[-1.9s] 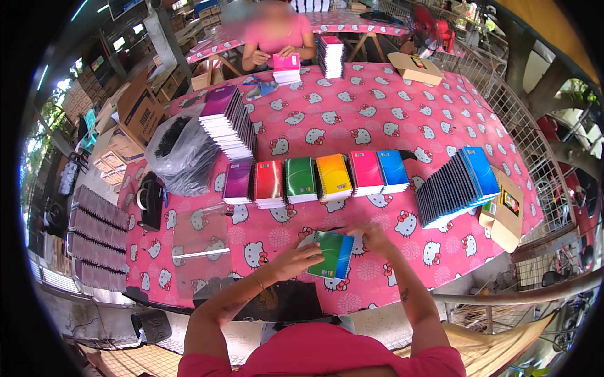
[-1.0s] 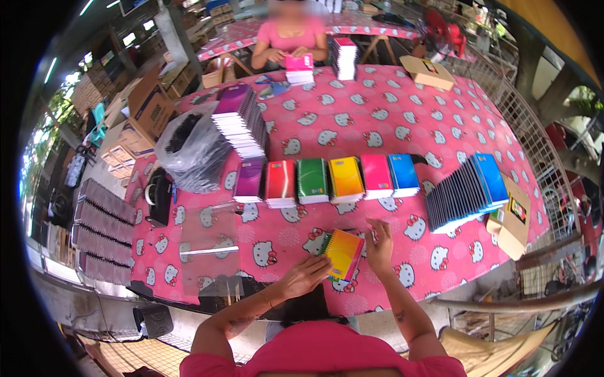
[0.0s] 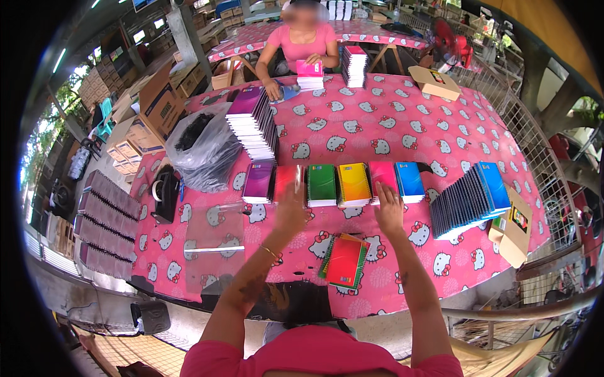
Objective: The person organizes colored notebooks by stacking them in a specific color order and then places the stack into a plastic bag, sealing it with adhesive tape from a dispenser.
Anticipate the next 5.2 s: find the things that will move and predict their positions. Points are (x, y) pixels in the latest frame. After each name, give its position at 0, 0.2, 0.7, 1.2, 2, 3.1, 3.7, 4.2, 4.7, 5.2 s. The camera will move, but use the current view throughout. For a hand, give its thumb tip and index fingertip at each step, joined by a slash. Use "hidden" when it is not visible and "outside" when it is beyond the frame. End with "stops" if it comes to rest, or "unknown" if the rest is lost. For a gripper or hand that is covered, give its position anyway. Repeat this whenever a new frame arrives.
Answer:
red spiral notebook: (288, 180) (285, 186) (349, 255) (349, 255) hidden hidden hidden hidden hidden hidden
pink spiral notebook: (383, 177) (374, 186) (364, 259) hidden hidden hidden hidden hidden hidden hidden
purple spiral notebook: (258, 179) (258, 179) (258, 179) (336, 259) hidden hidden hidden hidden hidden hidden
bundle of colored notebooks: hidden hidden hidden hidden (238, 279) (202, 270) (206, 257) (219, 247) (214, 247) (213, 246)
left hand: (304, 205)/(303, 195) (278, 205)/(282, 193) (288, 203)/(276, 198) (335, 243)/(340, 239) (235, 300)/(231, 286) (206, 286)/(199, 253) (190, 245)/(197, 245) (200, 236)/(201, 243) (193, 241)/(201, 247) (202, 286)/(201, 281)
right hand: (383, 199)/(379, 186) (388, 204)/(387, 196) (385, 248)/(386, 240) (366, 259)/(375, 254) (255, 267)/(252, 266) (206, 284)/(216, 259) (227, 264)/(236, 254) (236, 239)/(247, 244) (234, 242)/(242, 247) (244, 282)/(243, 278)

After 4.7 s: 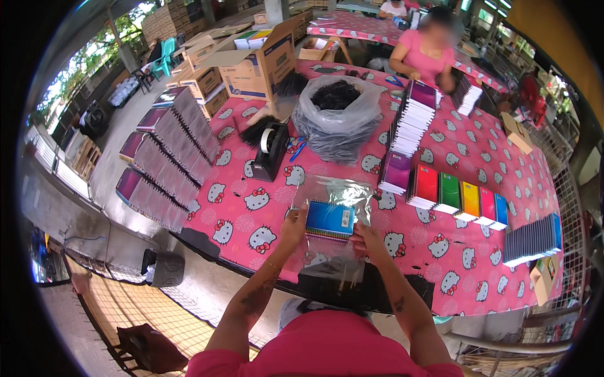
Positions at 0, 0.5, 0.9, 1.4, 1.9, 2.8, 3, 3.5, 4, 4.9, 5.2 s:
clear plastic wrapper: (331, 226) (329, 226) (331, 224) (334, 215) (332, 213) (334, 209) (339, 211) (339, 211) (332, 209) stops
left hand: (303, 206)/(302, 215) (298, 259)/(299, 254) (302, 260)/(304, 255) (301, 238)/(302, 231) (297, 215)/(296, 216) (331, 188)/(332, 182) (325, 209)/(328, 204) (328, 227)/(331, 218) (290, 203)/(287, 194) (325, 211)/(320, 214) (328, 227)/(311, 229)
right hand: (359, 221)/(353, 227) (350, 265)/(348, 260) (348, 263)/(346, 258) (354, 234)/(355, 232) (312, 247)/(318, 228) (318, 245)/(320, 227) (319, 243)/(321, 226) (326, 242)/(334, 220) (339, 238)/(338, 225) (335, 240)/(338, 229) (332, 239)/(336, 225)

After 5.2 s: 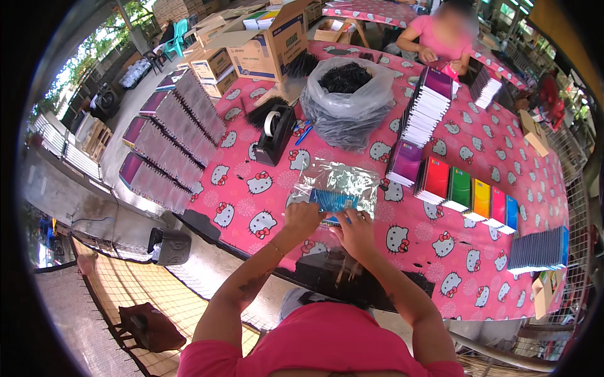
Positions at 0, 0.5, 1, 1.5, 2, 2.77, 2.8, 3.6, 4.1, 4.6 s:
clear plastic wrapper: (335, 196) (339, 211) (328, 203) (326, 202) (325, 202) (336, 203) stops
left hand: (330, 215)/(313, 215) (326, 224)/(328, 206) (266, 144)/(258, 141) (258, 156)/(261, 152) (305, 193)/(313, 186) (327, 192)/(326, 178) (328, 193)/(327, 179) (331, 196)/(326, 177) (262, 142)/(263, 142) (315, 175)/(312, 169)
right hand: (332, 228)/(337, 214) (348, 175)/(347, 186) (338, 210)/(339, 200) (319, 209)/(324, 195) (326, 204)/(341, 174) (339, 192)/(338, 172) (339, 195)/(337, 174) (340, 196)/(344, 179) stops

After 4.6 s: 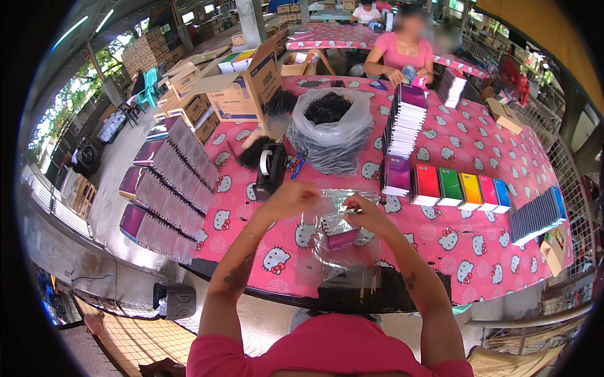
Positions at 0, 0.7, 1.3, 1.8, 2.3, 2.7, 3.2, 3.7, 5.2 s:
bundle of colored notebooks: (341, 230) (340, 225) (340, 224) (353, 240) (346, 243) (349, 236) stops
clear plastic wrapper: (341, 226) (341, 223) (340, 223) (354, 237) (344, 238) (349, 235) (347, 222) (343, 223) (341, 233)
left hand: (318, 204)/(313, 199) (347, 232)/(336, 205) (326, 237)/(321, 224) (259, 183)/(260, 184) (322, 221)/(330, 213) (329, 224)/(333, 220) (346, 222)/(341, 187) (324, 213)/(324, 201) (316, 198)/(311, 184)
right hand: (344, 218)/(345, 206) (356, 234)/(351, 232) (349, 232)/(357, 215) (357, 242)/(357, 229) (336, 237)/(341, 221) (372, 242)/(385, 217) (336, 249)/(332, 236) (348, 218)/(346, 210) (353, 227)/(357, 215)

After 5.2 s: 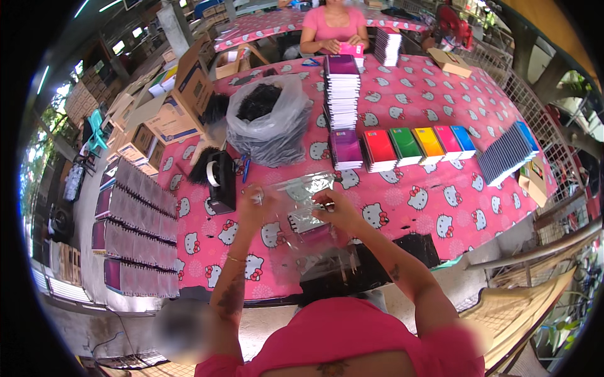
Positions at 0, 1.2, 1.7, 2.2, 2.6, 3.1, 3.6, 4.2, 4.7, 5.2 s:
bundle of colored notebooks: (310, 225) (310, 225) (300, 218) (85, 303) (151, 267) stops
clear plastic wrapper: (308, 221) (306, 222) (304, 214) (78, 316) (151, 267) stops
blue spiral notebook: (463, 139) (463, 139) (463, 139) (463, 139) (463, 139) (463, 139) (494, 164) (478, 193) stops
pink spiral notebook: (446, 139) (446, 139) (446, 139) (446, 139) (446, 139) (446, 139) (457, 130) (427, 213) hidden hidden
yellow spiral notebook: (428, 141) (428, 141) (428, 141) (428, 141) (428, 141) (428, 141) (428, 141) (423, 143) (443, 210) hidden
green spiral notebook: (404, 143) (404, 143) (404, 143) (404, 143) (404, 143) (404, 143) (404, 143) (402, 142) (436, 217) (453, 205)
yellow spiral notebook: hidden hidden hidden hidden hidden hidden hidden hidden (426, 142) (437, 212)
red spiral notebook: (378, 146) (378, 146) (378, 146) (378, 146) (378, 146) (378, 146) (378, 146) (378, 146) (378, 146) (453, 169)
left hand: (271, 195)/(262, 182) (302, 208)/(301, 210) (303, 237)/(267, 209) (110, 287)/(106, 289) (92, 318)/(87, 320) (400, 196)/(401, 172) (459, 154)/(462, 140) (400, 164)/(400, 150) (438, 193)/(430, 191) (427, 167)/(421, 162)
right hand: (314, 213)/(314, 200) (311, 210)/(310, 197) (312, 229)/(315, 209) (262, 249)/(258, 234) (301, 247)/(296, 238) (444, 169)/(450, 153) (475, 194)/(474, 187) (432, 170)/(428, 161) (432, 168)/(431, 152) (447, 202)/(444, 200)

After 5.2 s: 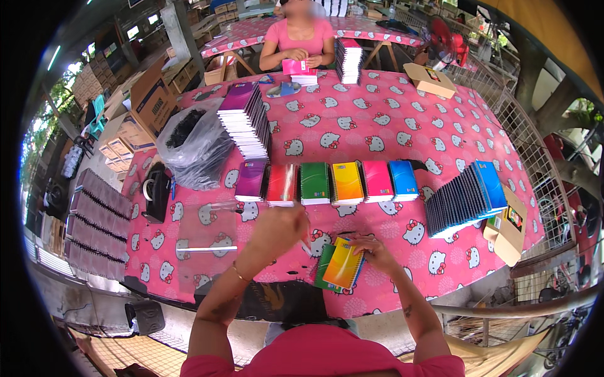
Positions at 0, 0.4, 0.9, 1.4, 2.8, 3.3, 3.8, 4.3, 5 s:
red spiral notebook: (302, 236) (330, 276) (330, 276) hidden hidden hidden hidden hidden hidden
pink spiral notebook: (377, 178) (373, 178) (339, 260) (337, 282) hidden hidden hidden hidden hidden
green spiral notebook: (314, 180) (308, 178) (336, 210) (341, 255) (317, 267) hidden hidden hidden hidden
blue spiral notebook: (403, 177) (403, 177) (403, 177) (405, 177) (337, 266) (351, 263) hidden hidden hidden
purple spiral notebook: (251, 179) (251, 179) (251, 179) (251, 179) (244, 180) (332, 261) hidden hidden hidden
bundle of colored notebooks: hidden hidden hidden hidden hidden hidden (285, 266) (201, 264) (194, 264)
left hand: (306, 219)/(304, 211) (311, 198)/(315, 185) (310, 211)/(313, 200) (316, 247)/(314, 228) (249, 203)/(250, 186) (337, 237)/(329, 224) (264, 293)/(267, 273) (205, 280)/(186, 248) (197, 275)/(169, 238)
right hand: (364, 253)/(356, 251) (373, 196)/(371, 184) (366, 249)/(361, 243) (407, 197)/(408, 184) (364, 259)/(360, 245) (358, 261)/(369, 253) (285, 259)/(284, 257) (199, 281)/(211, 243) (199, 278)/(205, 249)

